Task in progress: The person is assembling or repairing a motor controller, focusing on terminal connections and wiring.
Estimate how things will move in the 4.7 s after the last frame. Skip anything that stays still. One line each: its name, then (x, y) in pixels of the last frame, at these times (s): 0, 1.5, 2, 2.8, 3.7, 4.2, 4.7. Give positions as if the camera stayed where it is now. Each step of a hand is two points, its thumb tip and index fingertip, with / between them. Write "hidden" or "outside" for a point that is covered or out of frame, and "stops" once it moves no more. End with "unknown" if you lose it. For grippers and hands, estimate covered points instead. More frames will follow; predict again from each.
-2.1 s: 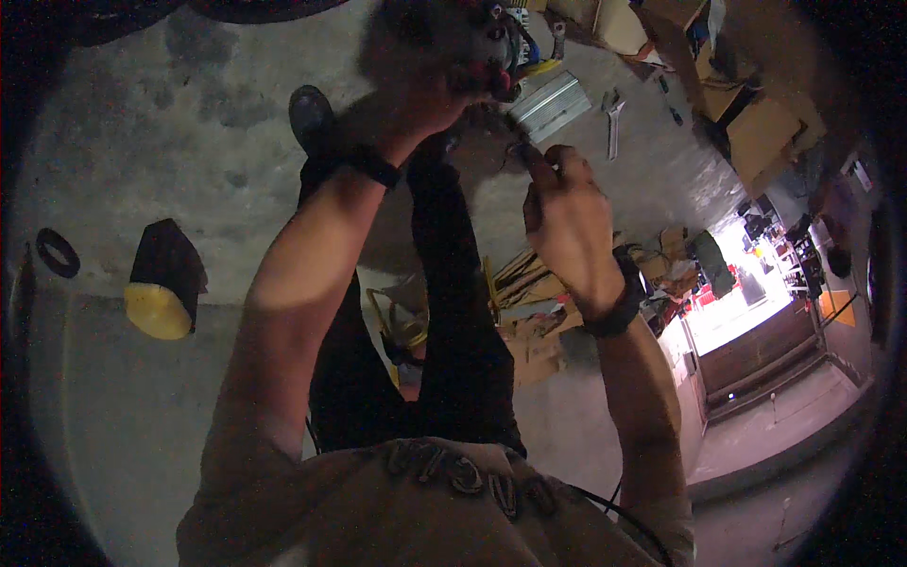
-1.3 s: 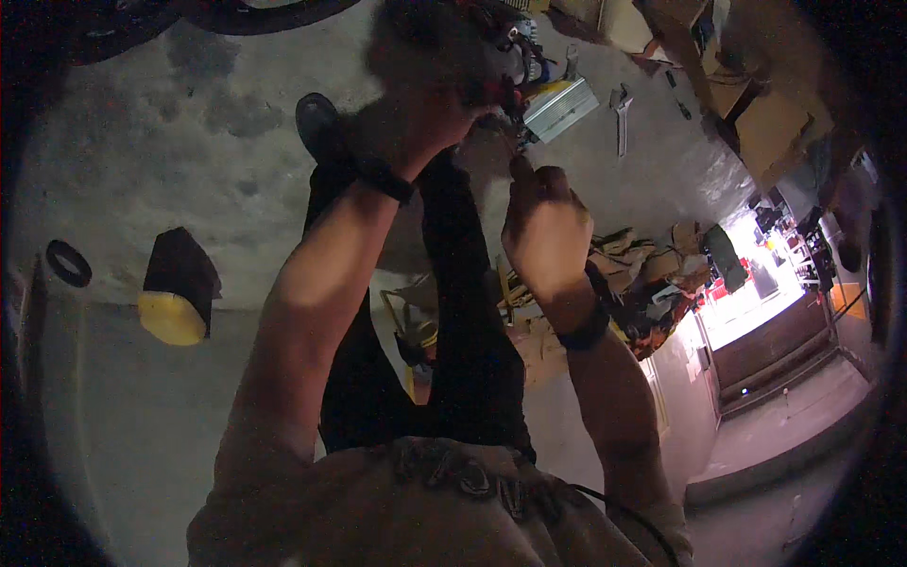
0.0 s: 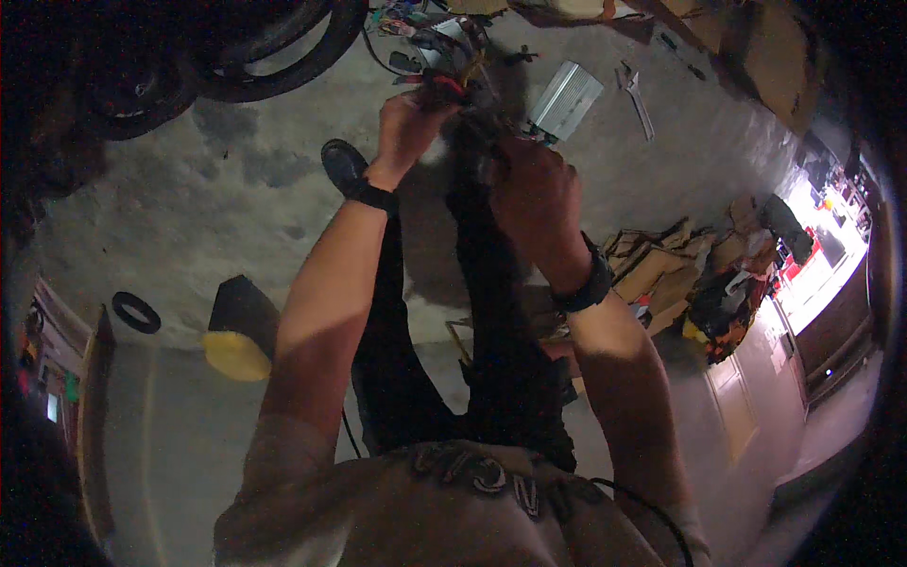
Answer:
right hand: (497, 167)/(505, 156) (525, 173)/(523, 151) (518, 174)/(519, 151) (518, 187)/(515, 155) (509, 178)/(510, 154) (492, 169)/(501, 160) (513, 161)/(509, 137)

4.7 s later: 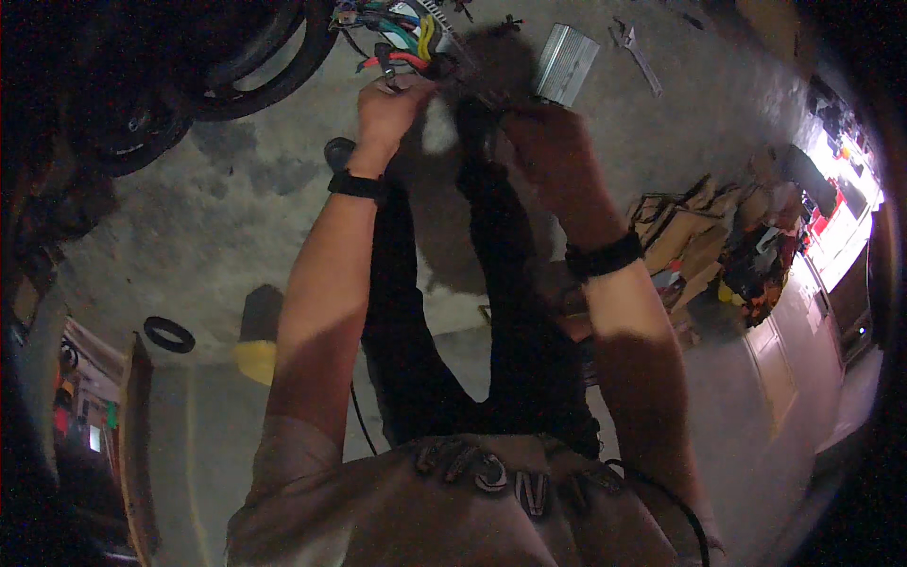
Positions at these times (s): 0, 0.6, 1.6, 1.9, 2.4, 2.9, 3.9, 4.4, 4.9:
dark-handled screwdriver: (493, 108) (505, 112) (507, 109) (508, 107) (510, 106) (511, 107) (502, 104) (500, 94) (493, 89)
right hand: (504, 129)/(495, 105) (512, 134)/(512, 111) (522, 137)/(515, 103) (525, 144)/(520, 105) (523, 135)/(520, 104) (525, 135)/(523, 106) (518, 132)/(520, 121) (513, 124)/(516, 109) (507, 118)/(510, 114)

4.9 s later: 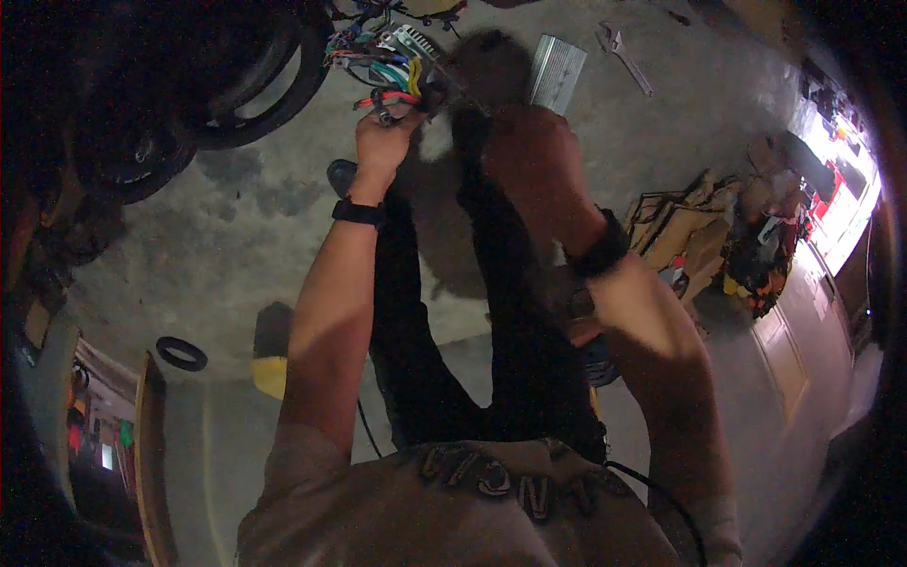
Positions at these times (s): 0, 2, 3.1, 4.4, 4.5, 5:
finned motor controller with colored wires: (414, 69) (393, 67) stops
dark-handled screwdriver: (486, 113) (483, 124) (473, 124) (476, 135) stops
left hand: (418, 112)/(415, 112) (403, 109)/(400, 113) (404, 109)/(401, 111) (401, 110)/(386, 125) (398, 114)/(385, 126) (397, 113)/(394, 118)
right hand: (500, 141)/(504, 136) (495, 143)/(489, 118) (493, 145)/(487, 128) (474, 147)/(473, 143) (478, 146)/(479, 144) (487, 142)/(484, 127)

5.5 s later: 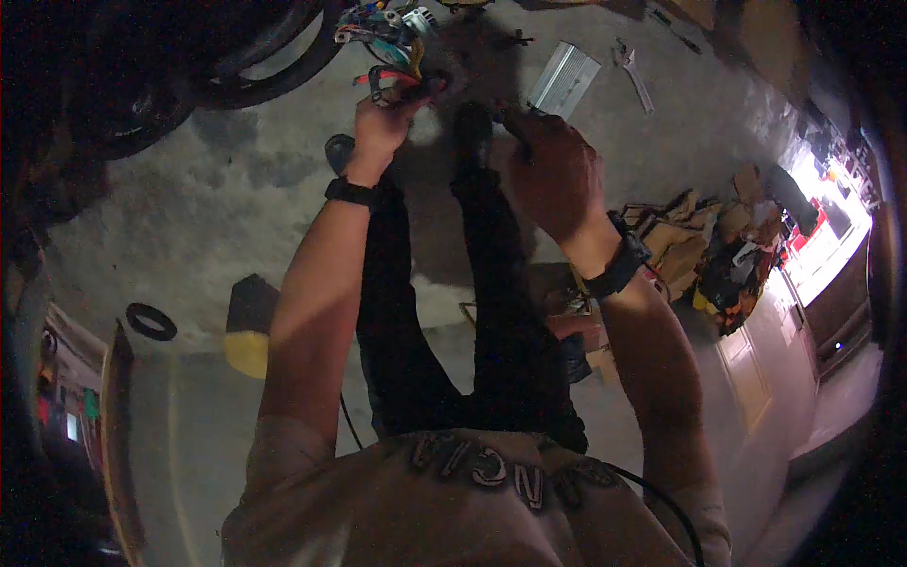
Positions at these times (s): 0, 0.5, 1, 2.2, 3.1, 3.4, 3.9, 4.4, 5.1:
left hand: (419, 99)/(415, 95) (421, 100)/(421, 93) (423, 96)/(421, 93) (418, 100)/(408, 106) (411, 101)/(402, 106) (405, 99)/(389, 110) (408, 98)/(395, 108) (412, 96)/(400, 109) (417, 93)/(404, 106)
right hand: (523, 147)/(510, 119) (508, 136)/(510, 120) (523, 146)/(509, 119) (514, 154)/(511, 131) (496, 171)/(506, 147) (496, 135)/(510, 133) (514, 161)/(509, 131) (521, 131)/(516, 125) (515, 128)/(512, 123)

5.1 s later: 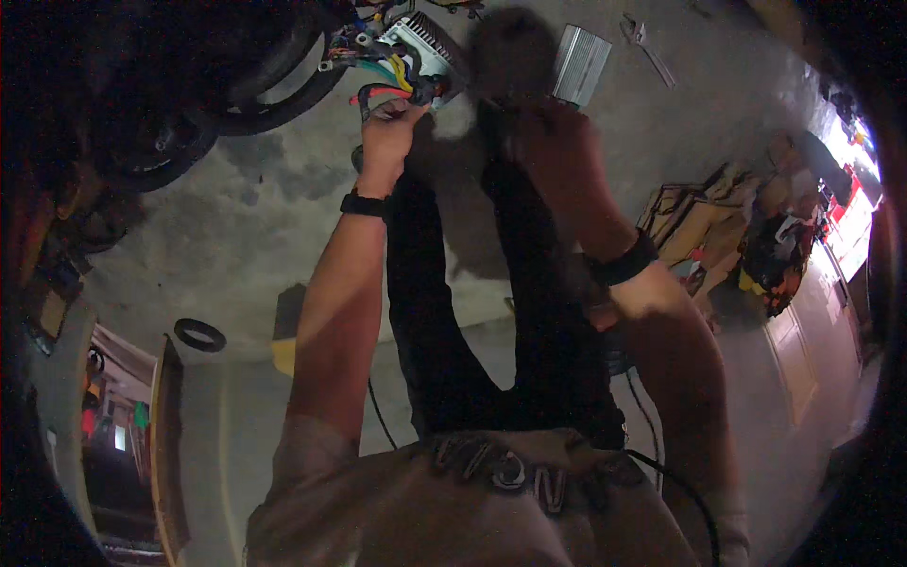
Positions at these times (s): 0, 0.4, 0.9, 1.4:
right hand: (519, 123)/(518, 117) (523, 152)/(519, 133) (517, 135)/(512, 119) (509, 138)/(507, 117)

